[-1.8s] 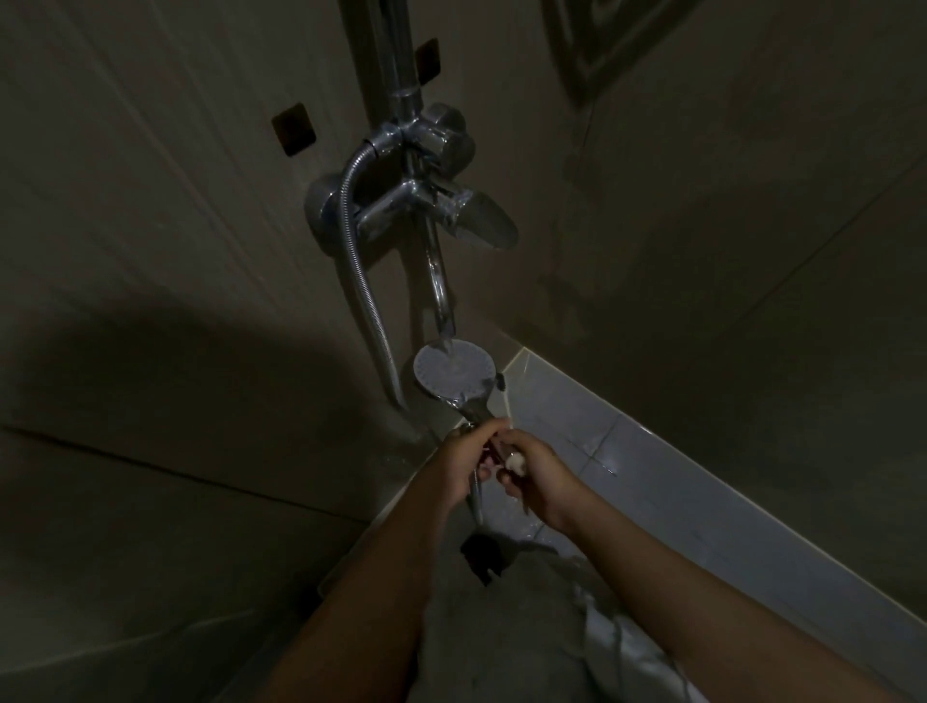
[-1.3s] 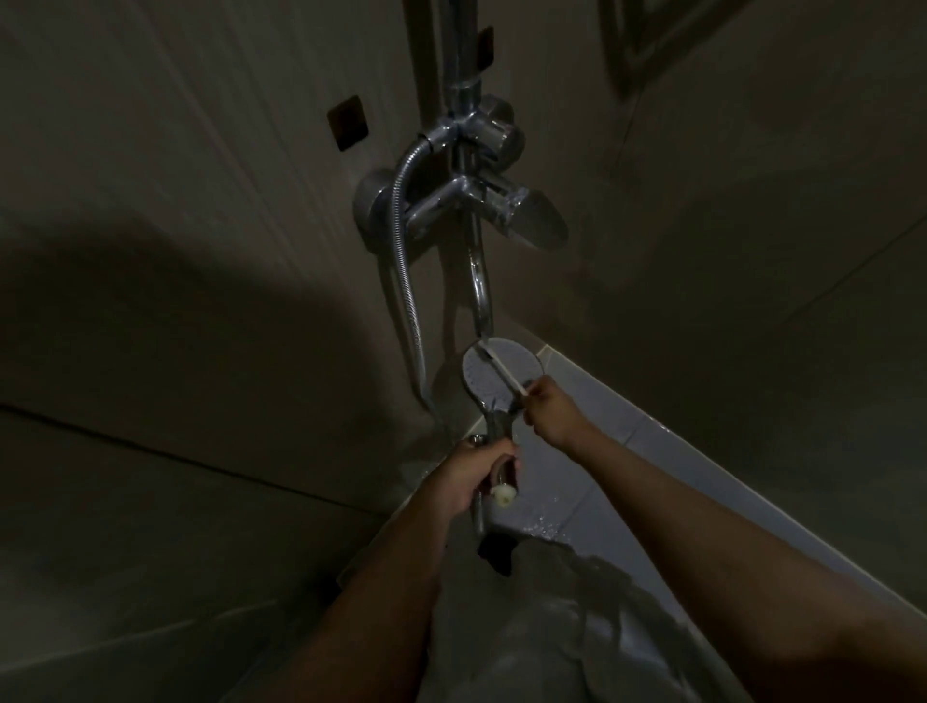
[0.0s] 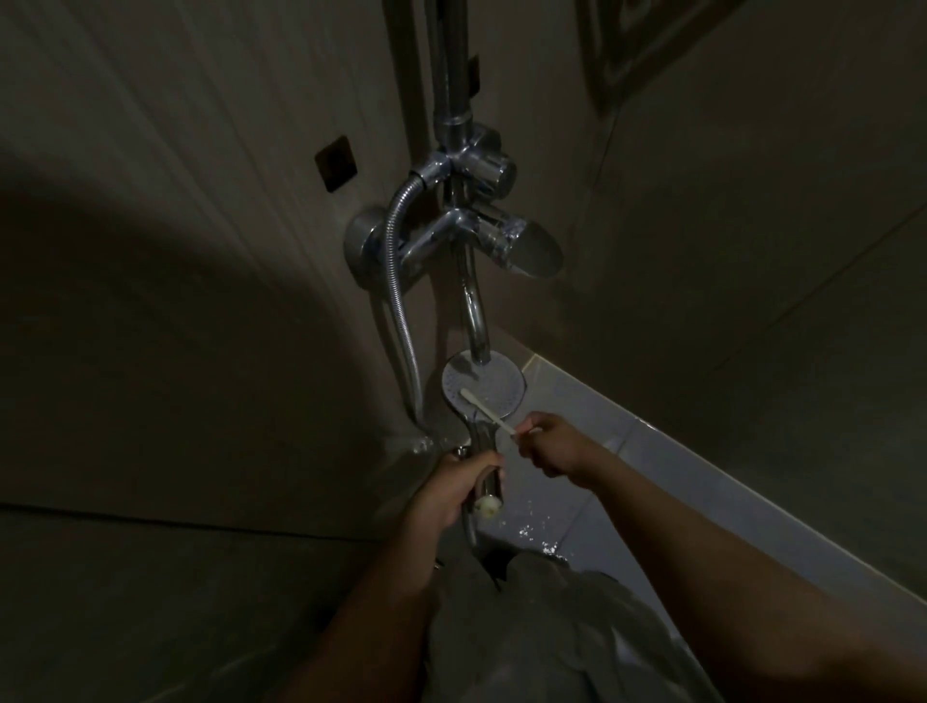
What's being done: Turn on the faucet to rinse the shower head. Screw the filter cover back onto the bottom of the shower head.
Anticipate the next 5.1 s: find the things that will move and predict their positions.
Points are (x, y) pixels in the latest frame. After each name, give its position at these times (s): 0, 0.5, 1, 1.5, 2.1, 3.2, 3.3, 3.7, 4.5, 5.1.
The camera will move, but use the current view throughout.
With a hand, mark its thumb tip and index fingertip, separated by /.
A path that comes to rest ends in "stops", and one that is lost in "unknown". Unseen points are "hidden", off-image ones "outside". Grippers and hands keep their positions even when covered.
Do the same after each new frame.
round chrome shower head: (482, 391) (480, 386) (477, 388) (494, 401) (510, 374) (481, 392) (487, 389) (496, 381) (522, 372) (846, 176)
white toothbrush with dark bristles: (500, 422) (526, 416) (564, 415) (577, 418) (605, 412) (605, 333) (610, 313) (602, 273) (606, 309) (851, 296)
metal shower hose with connector: (414, 391) (413, 390) (412, 388) (415, 395) (412, 393) (408, 407) (412, 404) (414, 384) (414, 388) (513, 405)
left hand: (503, 463)/(505, 471) (498, 451)/(503, 461) (493, 454)/(496, 465) (500, 471)/(502, 482) (523, 445)/(525, 457) (497, 464)/(498, 473) (500, 461)/(500, 469) (510, 456)/(511, 467) (533, 440)/(528, 452) (831, 319)/(834, 311)
right hand: (523, 439)/(517, 438) (541, 435)/(543, 438) (576, 436)/(575, 437) (584, 439)/(582, 441) (613, 433)/(609, 437) (604, 353)/(588, 351) (601, 334)/(590, 333) (587, 285)/(577, 287) (609, 337)/(589, 330) (842, 298)/(822, 312)

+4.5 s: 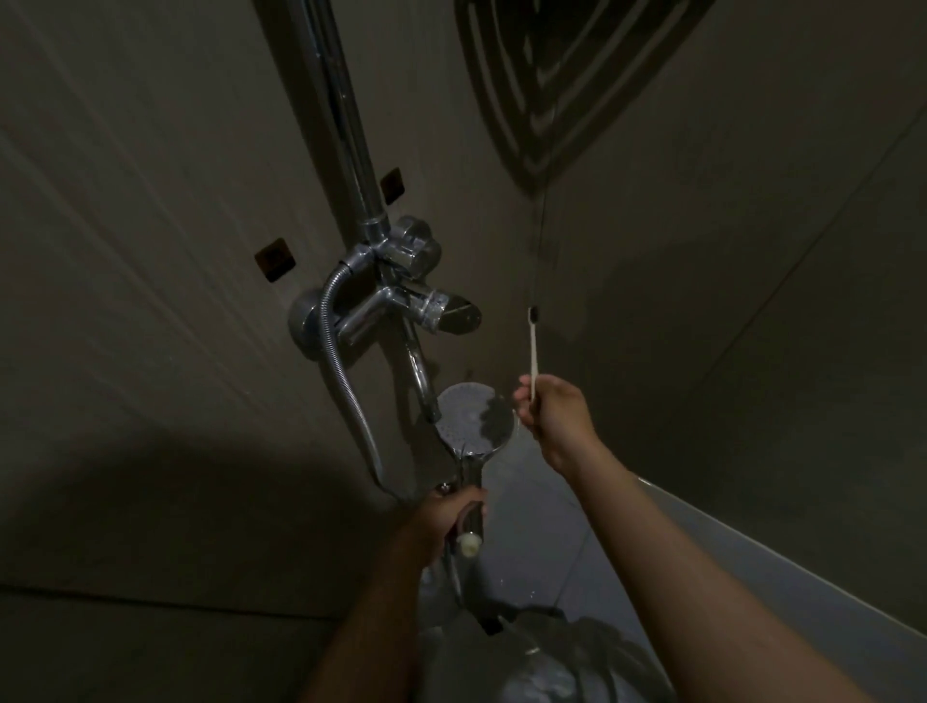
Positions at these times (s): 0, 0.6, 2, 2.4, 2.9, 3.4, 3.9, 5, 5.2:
round chrome shower head: (472, 426) (698, 242) outside outside hidden hidden hidden hidden hidden
white toothbrush with dark bristles: (533, 362) (724, 337) hidden hidden hidden hidden hidden hidden hidden
metal shower hose with connector: (369, 449) (437, 454) (497, 675) outside outside outside outside outside outside
left hand: (487, 492)/(483, 504) (711, 358)/(714, 351) (902, 531)/outside outside unknown
right hand: (539, 388)/(520, 382) (719, 339)/(703, 352) (899, 500)/(866, 491) outside outside unknown

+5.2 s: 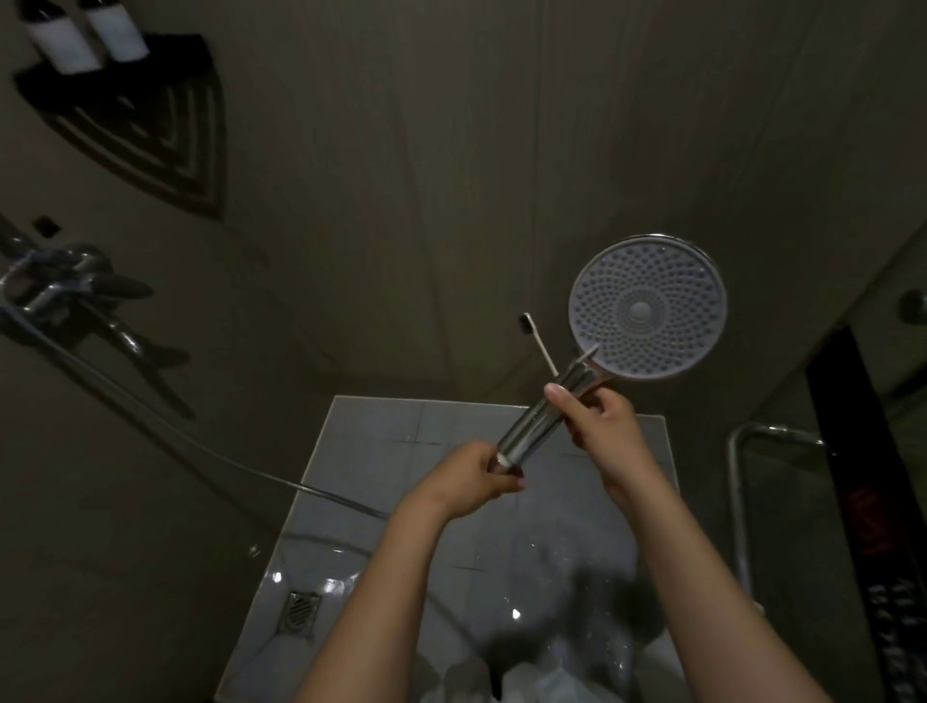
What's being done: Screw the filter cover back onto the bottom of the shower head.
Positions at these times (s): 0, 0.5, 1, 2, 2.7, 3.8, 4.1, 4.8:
round chrome shower head: (630, 323) (647, 338) (662, 356) (667, 360) (662, 366) (657, 370) stops
white toothbrush with dark bristles: (547, 357) (564, 361) (573, 373) (570, 369) (568, 377) (571, 385) stops
metal shower hose with connector: (210, 451) (215, 470) (199, 442) (183, 456) (180, 454) (177, 459) (179, 459) (184, 453)
left hand: (527, 481)/(518, 478) (516, 458)/(506, 451) (503, 461)/(496, 461) (491, 458)/(488, 456) (498, 469)/(485, 453) (490, 457)/(492, 459) (498, 473)/(489, 458) (487, 461)/(479, 452)
right hand: (548, 383)/(551, 395) (556, 385)/(558, 391) (567, 394)/(576, 409) (564, 394)/(574, 410) (558, 394)/(568, 402) (562, 402)/(567, 414) stops

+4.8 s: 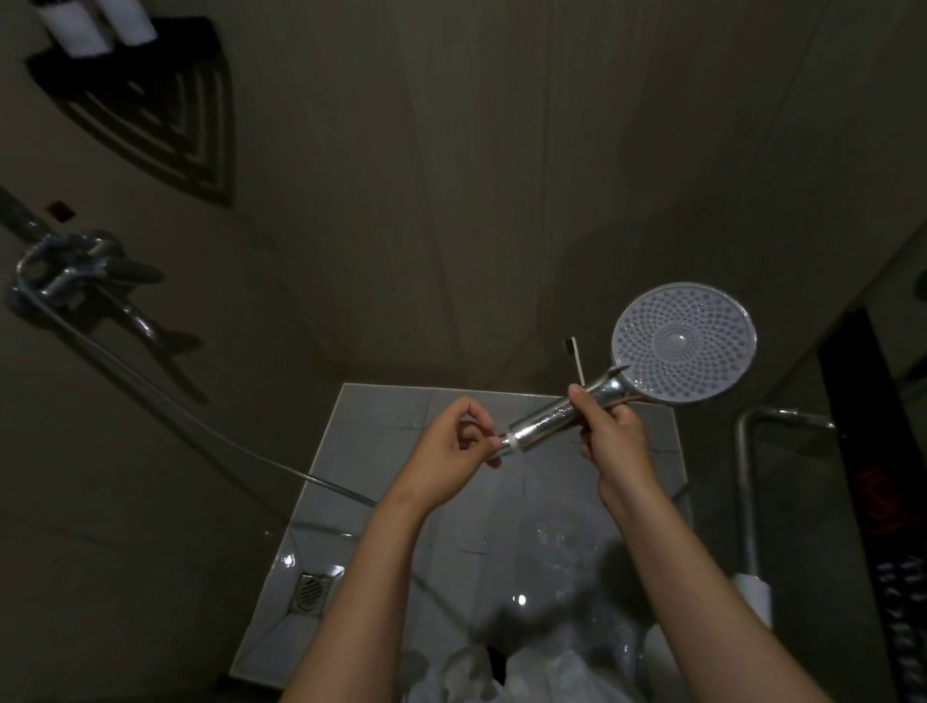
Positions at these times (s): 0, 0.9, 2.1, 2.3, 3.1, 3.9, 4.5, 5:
left hand: (496, 440)/(488, 431) (501, 462)/(500, 447) (500, 457)/(490, 447) (495, 455)/(493, 449) (497, 453)/(484, 438) (493, 450)/(486, 428) (498, 448)/(502, 427) (495, 436)/(500, 447)

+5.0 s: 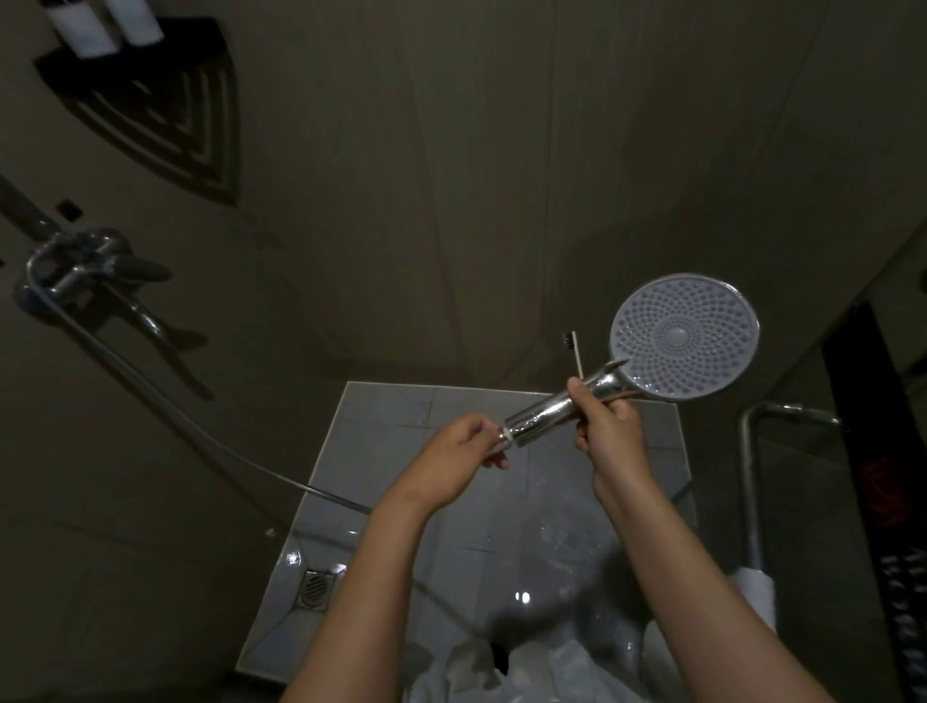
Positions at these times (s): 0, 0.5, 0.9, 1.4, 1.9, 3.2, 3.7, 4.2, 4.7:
round chrome shower head: (665, 348) (671, 347) (675, 345) (669, 340) (671, 342) (681, 344) (662, 316) (699, 336) (682, 296)
white toothbrush with dark bristles: (578, 361) (582, 360) (589, 359) (588, 358) (583, 360) (589, 360) (571, 351) (601, 351) (581, 339)
left hand: (499, 430)/(505, 441) (523, 463)/(506, 426) (511, 450)/(514, 434) (516, 439)/(522, 445) (524, 461)/(508, 438) (522, 451)/(514, 434) (527, 439)/(544, 472) (544, 433)/(520, 434) (544, 430)/(542, 457)
right hand: (569, 378)/(575, 390) (574, 376)/(584, 391) (579, 376)/(586, 391) (579, 377)/(588, 387) (581, 374)/(591, 385) (589, 373)/(597, 387) (582, 361)/(578, 373) (604, 360)/(602, 376) (594, 341)/(583, 352)

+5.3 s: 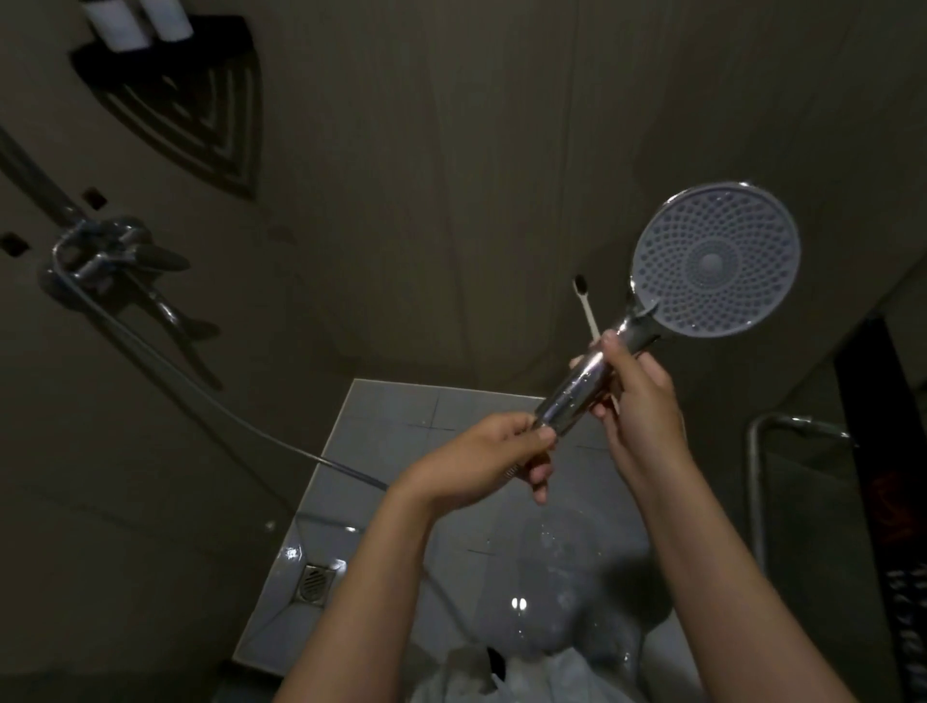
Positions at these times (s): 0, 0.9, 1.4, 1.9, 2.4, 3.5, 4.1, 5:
round chrome shower head: (698, 277) (687, 293) (683, 272) (678, 299) (655, 274) (525, 237) (299, 184) (220, 167)
white toothbrush with dark bristles: (592, 323) (604, 332) (590, 318) (607, 326) (571, 312) (502, 386) (330, 258) hidden
metal shower hose with connector: (226, 416) (218, 447) (221, 431) (217, 449) (226, 427) (219, 409) (148, 367) (172, 291)
left hand: (553, 433)/(554, 450) (555, 447)/(547, 457) (540, 448)/(535, 472) (540, 450)/(522, 454) (527, 418)/(535, 402) (469, 380)/(483, 378) (313, 292)/(331, 299) (262, 245)/(271, 240)
right hand: (602, 333)/(595, 345) (594, 344)/(592, 361) (586, 333)/(582, 345) (587, 349)/(588, 366) (560, 338)/(561, 358) (469, 330)/(463, 346) (310, 273)/(310, 280) (244, 232)/(240, 234)

